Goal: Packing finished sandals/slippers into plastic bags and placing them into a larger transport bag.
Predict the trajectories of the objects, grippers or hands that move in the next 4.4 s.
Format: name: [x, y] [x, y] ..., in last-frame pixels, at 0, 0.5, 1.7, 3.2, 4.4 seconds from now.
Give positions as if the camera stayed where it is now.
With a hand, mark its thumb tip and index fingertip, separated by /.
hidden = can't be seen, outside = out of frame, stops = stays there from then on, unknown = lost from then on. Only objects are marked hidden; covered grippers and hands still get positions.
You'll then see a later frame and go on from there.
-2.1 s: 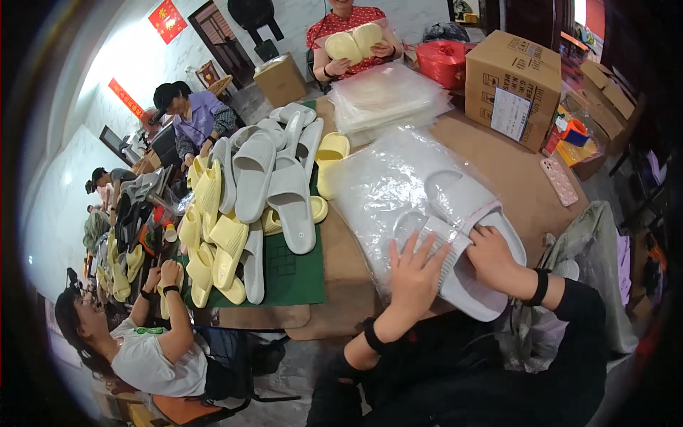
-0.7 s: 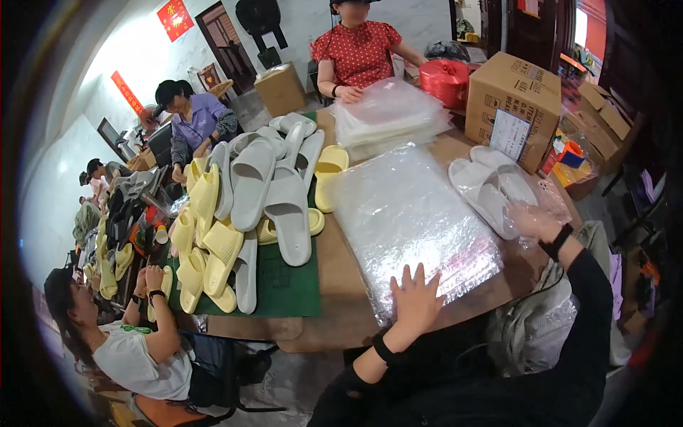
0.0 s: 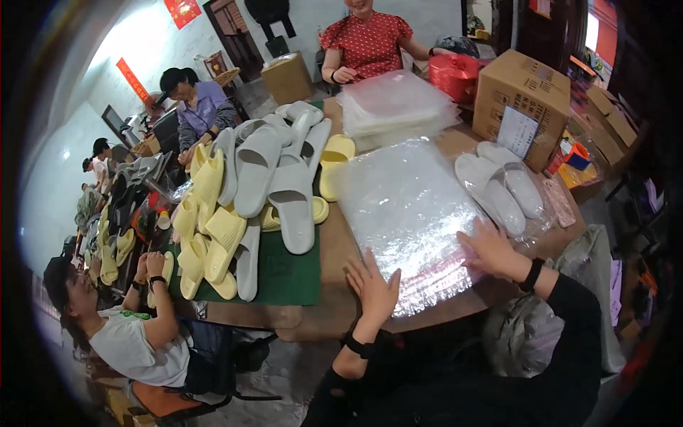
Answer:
pair of grey slippers: [255, 168] [255, 168] [261, 168] [372, 138] [430, 201]
left hand: [401, 273]/[374, 251] [385, 270]/[365, 243] [258, 212]/[230, 206] [359, 208]/[337, 176] [417, 301]/[412, 278]
right hand: [469, 267]/[464, 235] [453, 269]/[458, 232] [429, 306]/[423, 287] stops

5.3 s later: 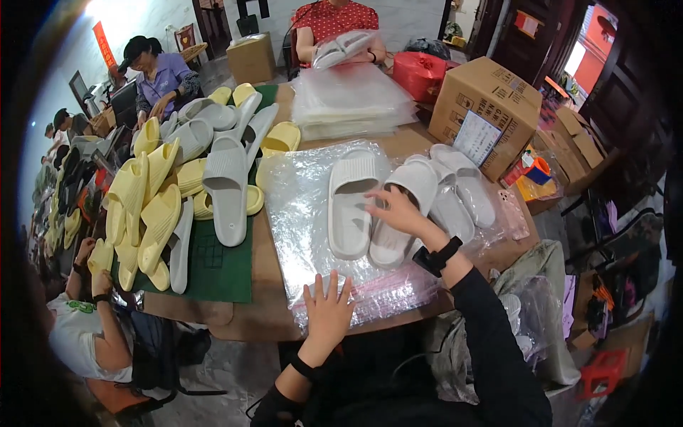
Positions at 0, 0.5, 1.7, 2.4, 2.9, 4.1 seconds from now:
pair of grey slippers: [378, 207] [378, 195] [399, 309] [399, 294] [404, 280] [374, 197]
clear plastic bag: [341, 233] [341, 233] [340, 219] [332, 219] [344, 209] [367, 212]
left hand: [353, 305]/[349, 280] [353, 303]/[346, 279] [325, 269]/[330, 256] [355, 265]/[342, 245] [328, 258]/[330, 249] [374, 305]/[376, 288]
right hand: [367, 208]/[367, 189] [362, 201]/[374, 179] [426, 336]/[412, 315] [408, 315]/[405, 298] [407, 296]/[409, 283] [353, 230]/[363, 214]

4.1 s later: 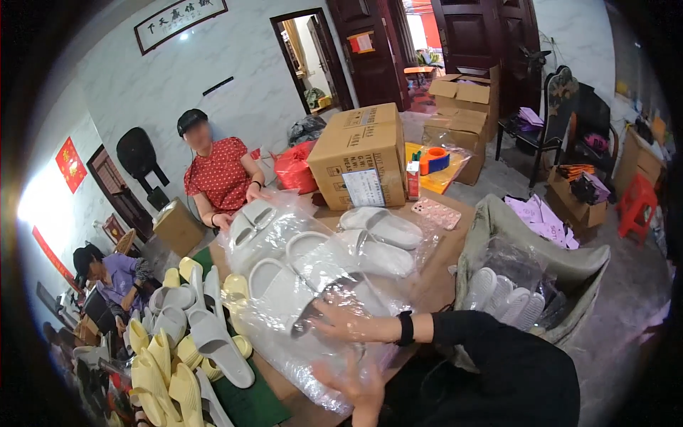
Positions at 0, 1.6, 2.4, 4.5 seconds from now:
pair of grey slippers: [315, 290] [315, 318] [315, 318] [332, 298]
clear plastic bag: [315, 304] [324, 322] [324, 322] [345, 304]
left hand: [369, 362]/[354, 350] [347, 356]/[320, 349] [340, 362]/[317, 355] [365, 352]/[349, 334]
right hand: [316, 322]/[316, 307] outside unknown

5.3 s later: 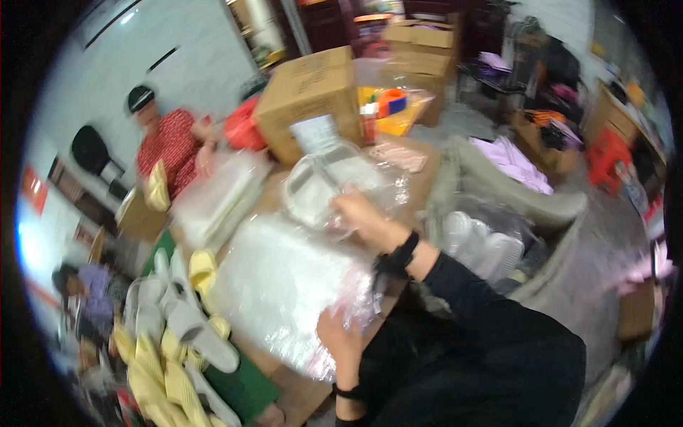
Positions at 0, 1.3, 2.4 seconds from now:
pair of grey slippers: [333, 190] [312, 195] [312, 195]
pair of yellow slippers: hidden [110, 374] [145, 332]
clear plastic bag: [344, 192] [321, 200] [321, 200]
left hand: [353, 318]/[342, 307] [318, 329]/[309, 321] [141, 327]/[118, 331]
right hand: [336, 200]/[336, 186] [315, 290]/[308, 265] [329, 346]/[313, 338]

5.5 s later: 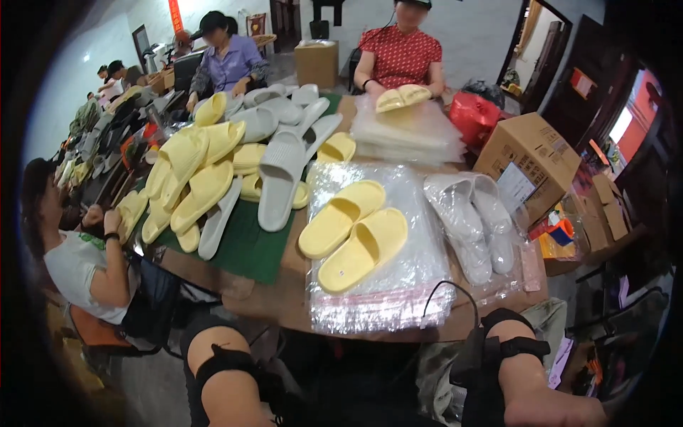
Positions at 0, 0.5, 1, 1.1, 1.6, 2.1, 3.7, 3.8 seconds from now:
pair of yellow slippers: [353, 235] [353, 235] [353, 235] [352, 233] [356, 232] [369, 204] [410, 270] [410, 270]
clear plastic bag: [379, 251] [379, 251] [379, 251] [379, 251] [379, 251] [372, 252] [355, 227] [355, 227]

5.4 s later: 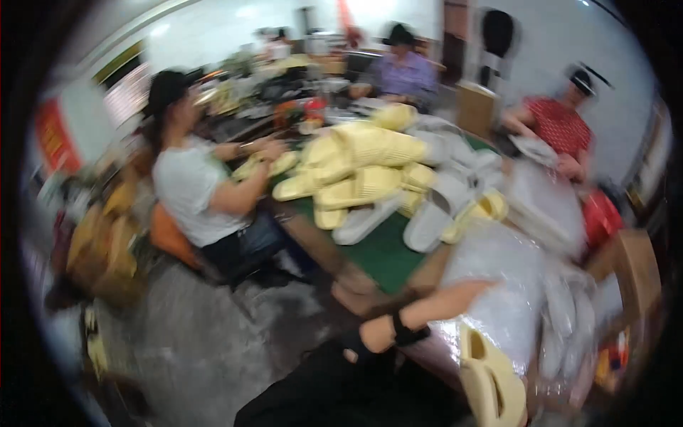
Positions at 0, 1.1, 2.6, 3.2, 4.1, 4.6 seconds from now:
pair of yellow slippers: [491, 379] [522, 337] [536, 329] [519, 327] [538, 369] [498, 371]
clear plastic bag: [493, 288] [477, 297] [489, 292] [485, 281] [503, 295] [503, 295]
left hand: [480, 293]/[500, 281] [439, 276]/[438, 273] [437, 275]/[429, 266] [472, 321]/[486, 303] [453, 370]/[483, 362] [461, 292]/[484, 283]
right hand: [468, 356]/[460, 350] [393, 321]/[384, 319] [527, 331]/[521, 325] [527, 326]/[525, 316] [522, 420]/[522, 408] [509, 377]/[505, 365]

